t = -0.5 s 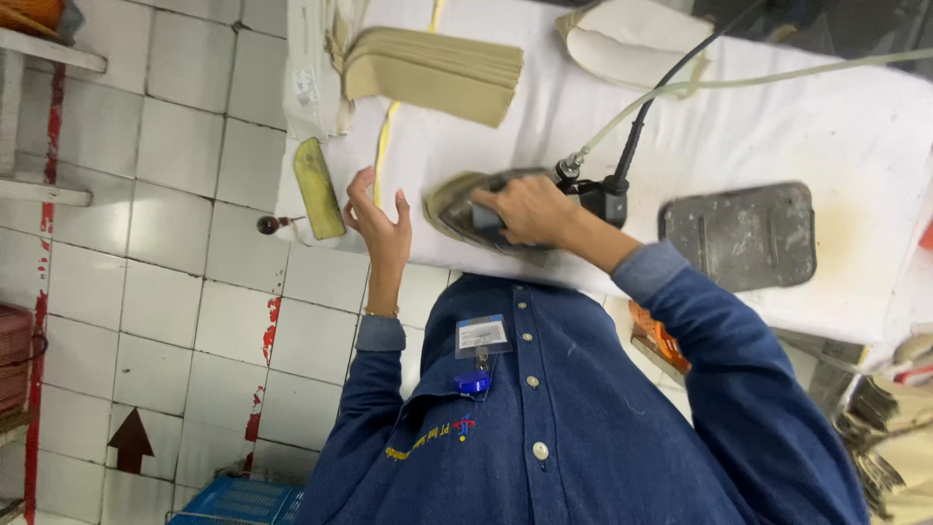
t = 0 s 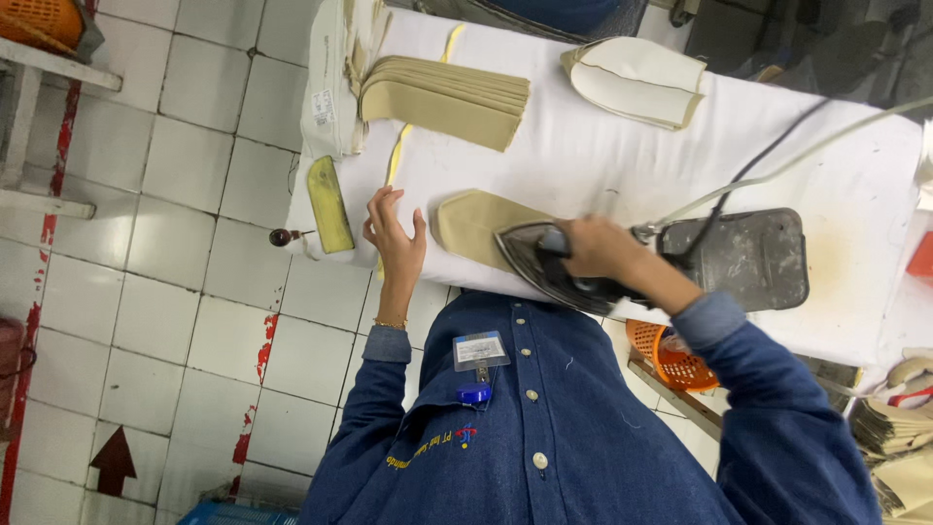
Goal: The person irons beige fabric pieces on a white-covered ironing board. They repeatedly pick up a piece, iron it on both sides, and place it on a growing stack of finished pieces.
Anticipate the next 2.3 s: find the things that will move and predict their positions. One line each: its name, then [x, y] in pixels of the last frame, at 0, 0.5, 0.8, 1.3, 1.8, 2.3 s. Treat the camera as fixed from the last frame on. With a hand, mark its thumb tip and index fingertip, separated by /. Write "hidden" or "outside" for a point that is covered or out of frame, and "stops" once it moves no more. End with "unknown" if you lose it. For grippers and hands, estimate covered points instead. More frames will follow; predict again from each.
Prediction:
black steam iron: [571, 267] [754, 288] stops
beige fabric piece: [485, 232] [503, 237] [515, 227] [536, 227] [525, 227] [497, 228]
left hand: [420, 213]/[403, 195] [457, 221]/[437, 219] [461, 202]/[451, 202] [451, 213]/[454, 207] [465, 223]/[461, 216] [454, 208]/[458, 184]
right hand: [560, 263]/[555, 228] [758, 283]/[755, 268] [656, 247]/[686, 214] [596, 227]/[586, 235] [604, 239]/[616, 233] [552, 237]/[548, 231]

